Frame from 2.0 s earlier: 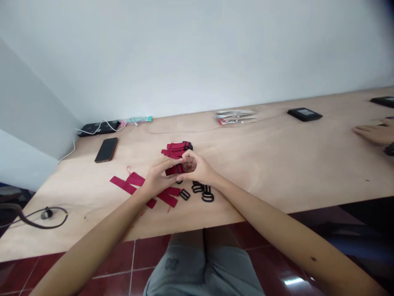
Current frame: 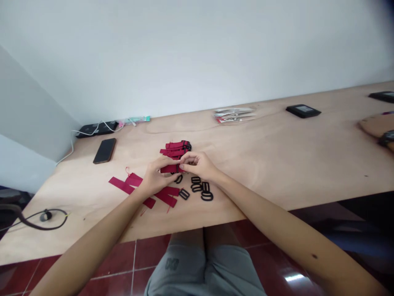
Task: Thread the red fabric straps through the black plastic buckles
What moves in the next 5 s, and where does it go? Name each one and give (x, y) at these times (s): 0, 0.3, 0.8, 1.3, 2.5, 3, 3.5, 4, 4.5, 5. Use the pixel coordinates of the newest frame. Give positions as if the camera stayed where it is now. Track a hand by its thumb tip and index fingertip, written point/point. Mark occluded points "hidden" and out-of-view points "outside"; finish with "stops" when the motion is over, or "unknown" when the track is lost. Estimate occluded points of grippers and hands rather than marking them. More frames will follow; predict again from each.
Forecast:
red fabric strap: (172, 169) (172, 165) (174, 161) (178, 159) (173, 158) (172, 157) (172, 157) hidden hidden hidden
black plastic buckle: (178, 168) (175, 165) (181, 162) (185, 158) (183, 159) (183, 158) (183, 158) hidden hidden hidden
red fabric strap: (168, 190) (168, 190) (168, 190) (168, 190) (164, 191) (164, 190) (164, 188) (166, 162) (169, 163) (165, 163)
left hand: (179, 172)/(181, 163) (179, 169)/(178, 159) (178, 164)/(168, 167) (172, 158)/(168, 164) (165, 193)/(169, 186) (165, 189)/(165, 186) (166, 188)/(171, 178) (165, 161)/(171, 159) (166, 164)/(173, 164) (169, 162)/(172, 162)
right hand: (179, 167)/(180, 164) (181, 160)/(181, 157) (182, 159)/(183, 157) (181, 163)/(180, 154) (180, 166)/(180, 156) (186, 154)/(185, 148) (186, 156)/(182, 147) (181, 173)/(177, 172) (178, 183)/(177, 178) (179, 171)/(179, 172)

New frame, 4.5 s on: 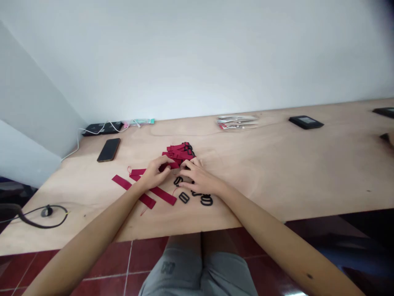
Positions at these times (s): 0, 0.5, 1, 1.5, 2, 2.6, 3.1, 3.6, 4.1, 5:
red fabric strap: (171, 165) (168, 165) (172, 171) (171, 172) (168, 167) (172, 169) (171, 173) (171, 169) (175, 166) (179, 164)
black plastic buckle: (184, 197) (184, 197) (184, 197) (184, 197) (183, 196) (181, 173) (180, 177) (179, 171) (180, 166) (175, 165)
left hand: (168, 167)/(175, 166) (171, 164)/(174, 164) (176, 171)/(176, 174) (174, 172)/(176, 174) (169, 166)/(172, 169) (173, 170)/(175, 172) (178, 177)/(179, 179) (178, 170)/(179, 173) (178, 164)/(178, 168) (178, 170)/(177, 162)
right hand: (179, 185)/(178, 180) (181, 174)/(180, 174) (183, 170)/(180, 170) (183, 172)/(181, 172) (184, 207)/(179, 198) (183, 170)/(180, 168) (181, 173)/(178, 173) (179, 171)/(178, 167) (181, 166)/(182, 164) (188, 160)/(190, 163)

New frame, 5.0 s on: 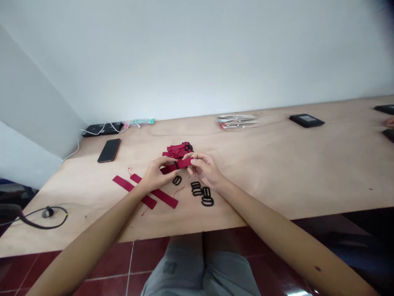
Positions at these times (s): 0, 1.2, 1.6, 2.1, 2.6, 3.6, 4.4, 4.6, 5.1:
red fabric strap: (180, 164) (174, 166) (174, 167) (173, 170) (173, 167) (176, 173) (176, 161) stops
black plastic buckle: (176, 165) (175, 165) (175, 167) (177, 168) (177, 166) (182, 172) (184, 162) stops
left hand: (178, 171)/(177, 162) (177, 171)/(178, 163) (178, 172)/(179, 162) (179, 174)/(180, 165) (178, 173)/(178, 159) (182, 178)/(186, 169) (169, 162)/(172, 164) (168, 163)/(170, 163) (166, 160)/(165, 165)
right hand: (189, 160)/(191, 163) (184, 163)/(184, 164) (184, 163)/(184, 164) (183, 166)/(181, 164) (181, 169)/(180, 161) (180, 174)/(181, 173) (181, 172)/(183, 170) (178, 184)/(177, 179) (181, 182)/(177, 182)

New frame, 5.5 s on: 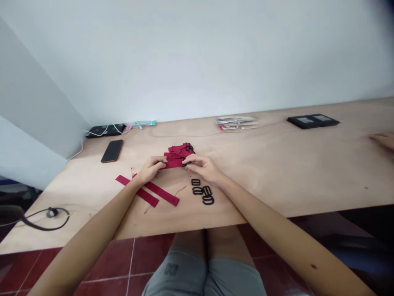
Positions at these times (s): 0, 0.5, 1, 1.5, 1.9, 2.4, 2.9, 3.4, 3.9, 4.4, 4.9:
black plastic buckle: (185, 164) (184, 168) (184, 169) (185, 166) (185, 166) (183, 169) (180, 169) (178, 172) (179, 177) (178, 175) (176, 168)
red fabric strap: (172, 164) (171, 167) (172, 169) (173, 166) (173, 166) (174, 170) (177, 169) (184, 169) (184, 172) (184, 172) (181, 166)
left hand: (165, 165)/(165, 167) (164, 166)/(165, 168) (166, 167)/(165, 169) (166, 167)/(166, 169) (166, 166)/(167, 167) (169, 169)/(169, 171) (176, 168)/(174, 174) (177, 180)/(178, 171) (180, 183)/(183, 173) (178, 182)/(182, 172) (176, 172)/(176, 164)
right hand: (185, 167)/(182, 163) (186, 167)/(184, 163) (185, 166)/(183, 164) (185, 164)/(183, 161) (185, 165)/(184, 161) (184, 168)/(181, 163) (183, 166)/(185, 170) (193, 159)/(192, 161) (190, 159)/(189, 160) (187, 163)/(188, 160) (185, 164)/(185, 163)

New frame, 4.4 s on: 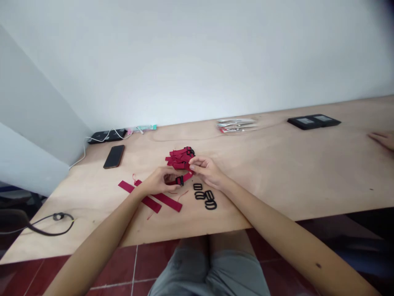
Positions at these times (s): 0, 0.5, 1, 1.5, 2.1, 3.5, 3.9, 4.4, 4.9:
black plastic buckle: (180, 180) (178, 173) (179, 172) (178, 174) (181, 173) (182, 175) (182, 174) stops
red fabric strap: (186, 177) (183, 170) (183, 173) (182, 174) (176, 175) (175, 176) (174, 175) stops
left hand: (180, 187)/(184, 177) (178, 177)/(178, 169) (181, 178)/(181, 169) (183, 181)/(183, 171) (185, 178)/(185, 170) (184, 180)/(184, 172) (184, 180)/(183, 171) (182, 177)/(182, 168) (184, 178)/(176, 169)
right hand: (189, 168)/(190, 164) (187, 169)/(187, 167) (185, 172)/(185, 171) (185, 172)/(185, 170) (180, 179)/(188, 174) (183, 176)/(182, 168) (182, 176)/(181, 168) (185, 170)/(183, 164) (184, 170)/(182, 165)

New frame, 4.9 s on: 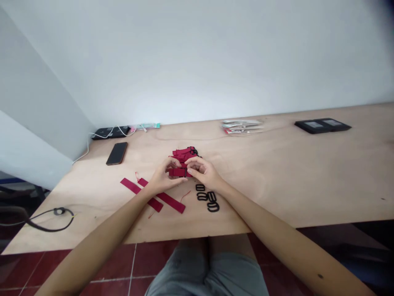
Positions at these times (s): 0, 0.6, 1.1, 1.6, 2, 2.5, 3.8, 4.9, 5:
black plastic buckle: (185, 172) (189, 169) (192, 166) (192, 167) (192, 167) (192, 167) hidden hidden hidden
red fabric strap: (178, 172) (183, 168) (181, 164) (181, 165) (181, 165) (181, 165) hidden hidden hidden
red fabric strap: (166, 198) (166, 198) (166, 198) (166, 198) (171, 192) (174, 176) (176, 175) (185, 169) (185, 168)
black plastic buckle: (200, 187) (200, 187) (200, 187) (200, 187) (200, 187) (197, 184) (187, 175) (182, 170) (180, 169)
left hand: (187, 178)/(179, 168) (180, 166)/(175, 173) (175, 160)/(171, 166) (181, 179)/(175, 179) (179, 202)/(181, 199) (181, 177)/(186, 176) (182, 174)/(185, 176) (183, 175)/(184, 167) (181, 174)/(182, 166)
right hand: (187, 170)/(185, 165) (186, 175)/(186, 167) (193, 162)/(196, 159) (198, 163)/(195, 163) (197, 180)/(196, 182) (198, 184)/(197, 183) (188, 174)/(188, 174) (196, 167)/(198, 167) (198, 166)/(201, 167)

